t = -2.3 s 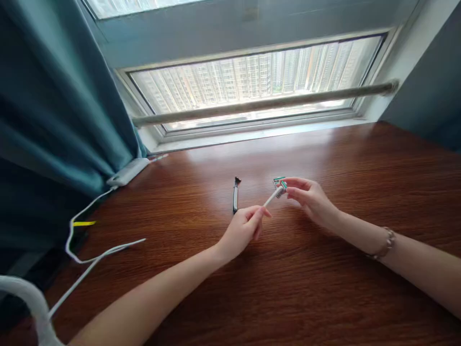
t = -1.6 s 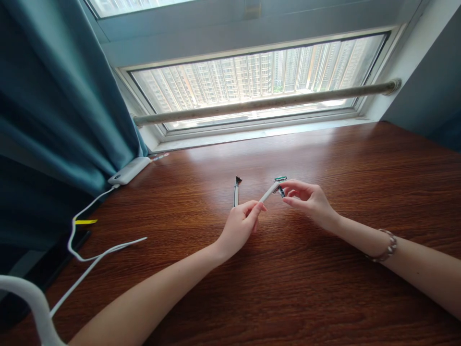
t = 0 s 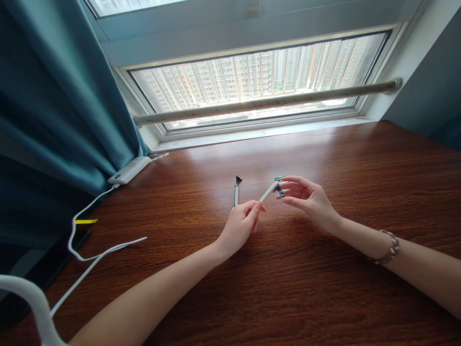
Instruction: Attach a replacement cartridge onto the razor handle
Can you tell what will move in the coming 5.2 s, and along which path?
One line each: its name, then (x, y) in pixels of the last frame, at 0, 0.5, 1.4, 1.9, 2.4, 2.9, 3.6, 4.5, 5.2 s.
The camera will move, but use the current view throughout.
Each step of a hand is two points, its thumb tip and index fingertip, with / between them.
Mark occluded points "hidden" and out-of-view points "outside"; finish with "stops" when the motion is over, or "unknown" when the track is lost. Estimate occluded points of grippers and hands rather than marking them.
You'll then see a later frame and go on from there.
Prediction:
right hand: (284, 201)/(281, 181) (284, 203)/(287, 179) (287, 200)/(292, 176) (284, 197)/(277, 187) (284, 193)/(278, 189) (282, 199)/(274, 198) (282, 200)/(278, 194) (286, 187)/(279, 192) (289, 189)/(279, 190)

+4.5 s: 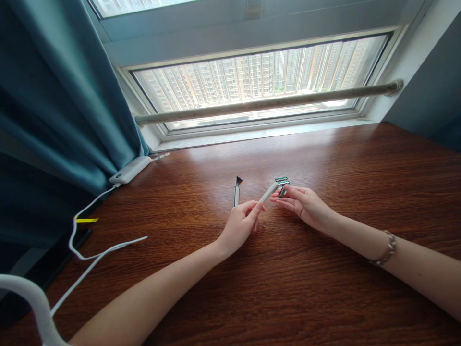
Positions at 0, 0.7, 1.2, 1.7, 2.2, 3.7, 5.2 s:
white toothbrush: (261, 200) (264, 203) (261, 202) (261, 201) (260, 199) (262, 199) (268, 210)
right hand: (286, 187)/(279, 193) (289, 190)/(279, 190) (291, 195)/(280, 184) (285, 200)/(273, 189) (284, 205)/(275, 186) (286, 197)/(282, 190) (296, 180)/(279, 184)

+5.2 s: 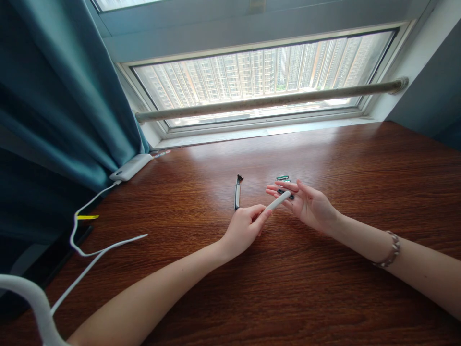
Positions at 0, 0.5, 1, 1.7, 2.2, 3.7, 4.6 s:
white toothbrush: (269, 209) (263, 203) (260, 199) (275, 222) (293, 204) (310, 185) (310, 185)
green and black razor cartridge: (286, 194) (286, 195) (281, 203) (279, 210) (278, 215) (271, 204) (270, 211)
left hand: (270, 211)/(272, 219) (266, 207)/(266, 216) (262, 203)/(265, 211) (286, 233)/(286, 238) (286, 233)/(292, 242) (265, 203)/(277, 199) (262, 204)/(272, 213)
right hand: (298, 179)/(281, 183) (297, 180)/(280, 183) (293, 183)/(280, 183) (280, 208)/(271, 209) (283, 198)/(281, 198) (286, 206)/(279, 205) (279, 222)/(269, 202)

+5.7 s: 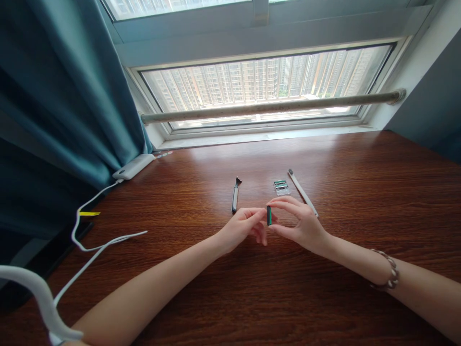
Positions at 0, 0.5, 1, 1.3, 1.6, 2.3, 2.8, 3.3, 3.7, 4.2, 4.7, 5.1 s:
green and black razor cartridge: (269, 215) (270, 212) (279, 193) (279, 193) (279, 194) (275, 205) stops
black and silver razor handle: (236, 195) (235, 194) (250, 206) (257, 215) (261, 218) (262, 232) stops
left hand: (266, 211)/(277, 221) (239, 198)/(232, 197) (258, 207)/(254, 198) (263, 210)/(266, 206) (268, 217)/(267, 209) (265, 215)/(277, 239) (267, 218)/(278, 242) (270, 221)/(277, 246) (268, 218)/(277, 245) (269, 222)/(276, 248) (266, 219)/(272, 243) (267, 221)/(274, 246)
right hand: (272, 226)/(268, 207) (272, 225)/(269, 206) (281, 202)/(278, 190) (285, 200)/(278, 189) (286, 201)/(273, 191) (283, 214)/(267, 201) stops

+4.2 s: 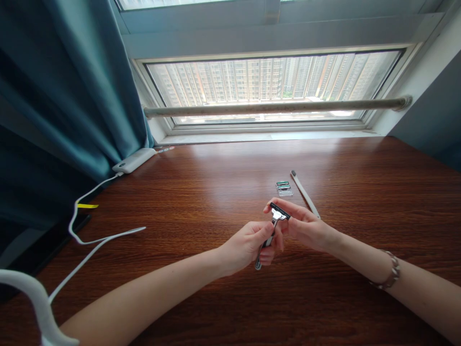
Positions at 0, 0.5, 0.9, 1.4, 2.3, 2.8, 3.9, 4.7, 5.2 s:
green and black razor cartridge: (280, 210) (282, 208) (282, 209) (282, 209) (281, 212) (279, 208) (266, 191) (258, 190) (253, 182)
black and silver razor handle: (268, 237) (267, 232) (267, 235) (268, 235) (266, 238) (266, 233) (263, 223) (262, 220) (257, 209)
left hand: (274, 223)/(280, 250) (272, 220)/(276, 244) (273, 222)/(278, 248) (272, 220)/(277, 247) (274, 224)/(276, 249) (270, 219)/(276, 243) (264, 214)/(275, 215) (265, 211)/(265, 214) (260, 203)/(258, 203)
right hand: (288, 220)/(271, 204) (291, 217)/(274, 202) (289, 218)/(273, 204) (289, 217)/(273, 203) (288, 223)/(272, 205) (286, 217)/(271, 203) (268, 233)/(268, 216) (269, 227)/(268, 215) (302, 195)/(306, 192)

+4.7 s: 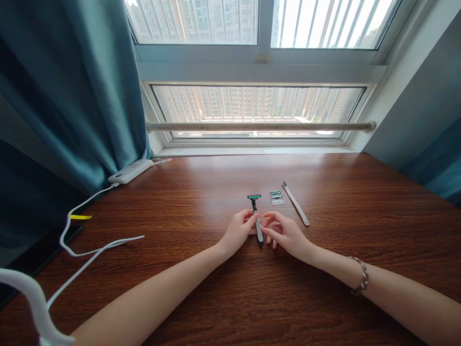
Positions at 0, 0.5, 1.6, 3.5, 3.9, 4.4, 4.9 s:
white toothbrush: (296, 204) (296, 201) (298, 200) (386, 203) (389, 207) stops
green and black razor cartridge: (254, 197) (250, 191) (273, 182) (358, 181) (338, 177) (340, 179) (341, 182)
black and silver razor handle: (258, 224) (253, 215) (271, 196) (356, 196) (342, 195) (347, 197) (350, 200)
clear pack of spare cartridges: (277, 198) (277, 198) (278, 197) (365, 198) (360, 197) stops
left hand: (261, 215)/(261, 219) (256, 209)/(255, 209) (278, 196)/(276, 202) (364, 198)/(360, 204) (344, 189)/(345, 189) (351, 193)/(346, 197) (352, 196)/(343, 200)
right hand: (264, 230)/(263, 220) (292, 202)/(295, 199) (299, 202)/(298, 201) (388, 206)/(385, 204) (364, 207)/(359, 200) (359, 212)/(354, 206) (359, 213)/(354, 208)

